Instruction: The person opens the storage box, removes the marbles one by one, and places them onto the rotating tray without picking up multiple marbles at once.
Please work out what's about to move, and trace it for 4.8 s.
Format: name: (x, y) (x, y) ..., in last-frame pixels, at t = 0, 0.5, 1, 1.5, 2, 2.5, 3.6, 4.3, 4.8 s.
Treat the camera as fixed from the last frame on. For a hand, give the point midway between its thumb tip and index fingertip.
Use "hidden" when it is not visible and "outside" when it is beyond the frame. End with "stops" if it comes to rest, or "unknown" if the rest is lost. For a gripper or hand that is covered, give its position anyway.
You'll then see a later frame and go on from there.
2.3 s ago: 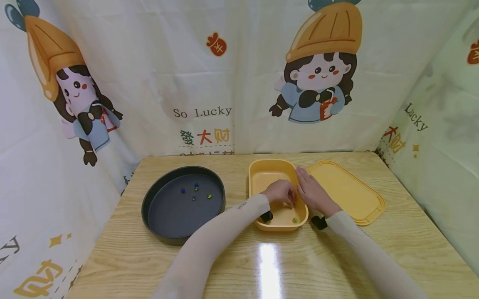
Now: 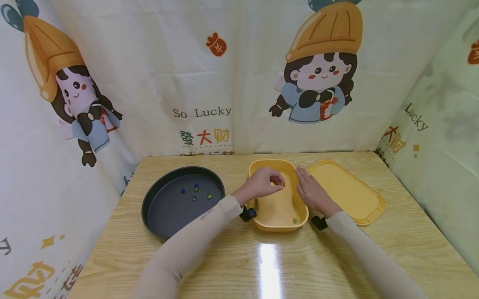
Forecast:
clear glass marble: (284, 186) (249, 188) (205, 187) (193, 188) (187, 197) (185, 199) (187, 185) stops
left hand: (284, 189) (251, 190) (208, 189) (191, 191) (187, 199) (182, 198) (256, 176) (296, 200) (296, 218)

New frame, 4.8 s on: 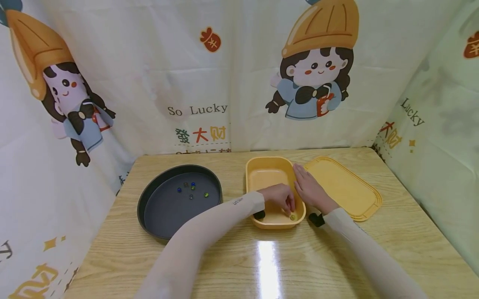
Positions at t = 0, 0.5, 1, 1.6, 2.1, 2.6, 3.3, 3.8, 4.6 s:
yellow glass marble: (292, 217) (291, 217) (290, 207) (284, 199) (238, 189) (194, 182) (178, 190) (180, 196) (177, 198)
left hand: (293, 215) (294, 220) (291, 210) (285, 202) (238, 191) (194, 185) (177, 193) (178, 199) (175, 197)

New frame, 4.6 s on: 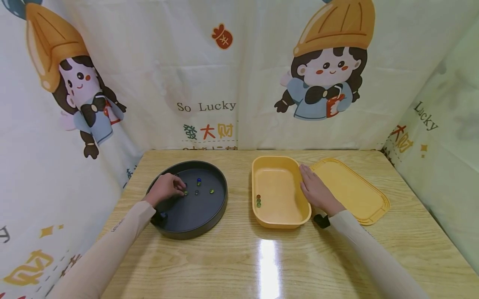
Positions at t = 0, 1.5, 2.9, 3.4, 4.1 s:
yellow glass marble: (185, 194) (162, 180) stops
left hand: (181, 192) (155, 184) (155, 188) unknown
right hand: (301, 175) (301, 175) (272, 164) (260, 179) (257, 195)

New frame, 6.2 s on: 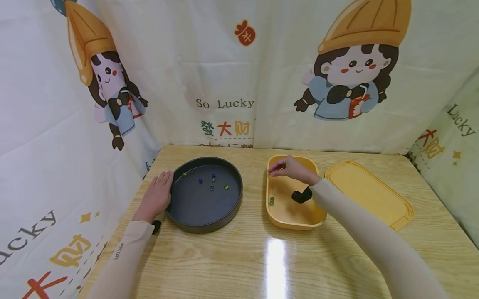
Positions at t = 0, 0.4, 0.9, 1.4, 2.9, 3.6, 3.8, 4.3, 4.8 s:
red glass marble: (269, 173) (262, 168) (239, 166) (212, 171) (192, 183) stops
right hand: (269, 175) (262, 169) (239, 166) (211, 173) (196, 187) (253, 167) (265, 176) (273, 198) (273, 202)

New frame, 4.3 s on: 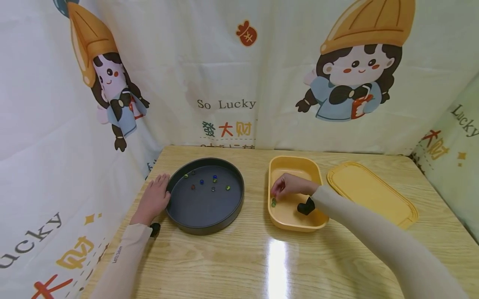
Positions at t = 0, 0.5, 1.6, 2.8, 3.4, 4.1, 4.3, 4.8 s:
green glass marble: (274, 200) (274, 200) (274, 193) (225, 170) (193, 185) (194, 194) (197, 194) (200, 194)
right hand: (274, 199) (275, 203) (276, 195) (226, 170) (193, 187) (194, 197) (196, 197) (199, 197)

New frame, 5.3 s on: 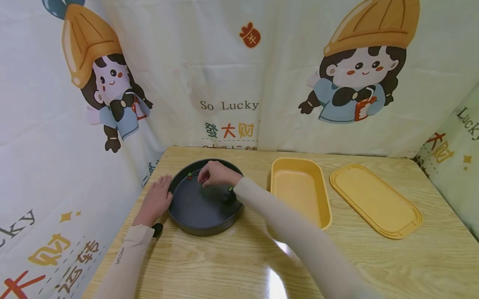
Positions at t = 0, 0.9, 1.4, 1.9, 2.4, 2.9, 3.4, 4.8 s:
green glass marble: (276, 205) (276, 205) (276, 205) (276, 205) (275, 204) (276, 205) (276, 204) (219, 174)
right hand: (199, 186) (262, 180) (275, 194) (277, 202) (277, 206) (277, 210) (278, 208) (217, 176)

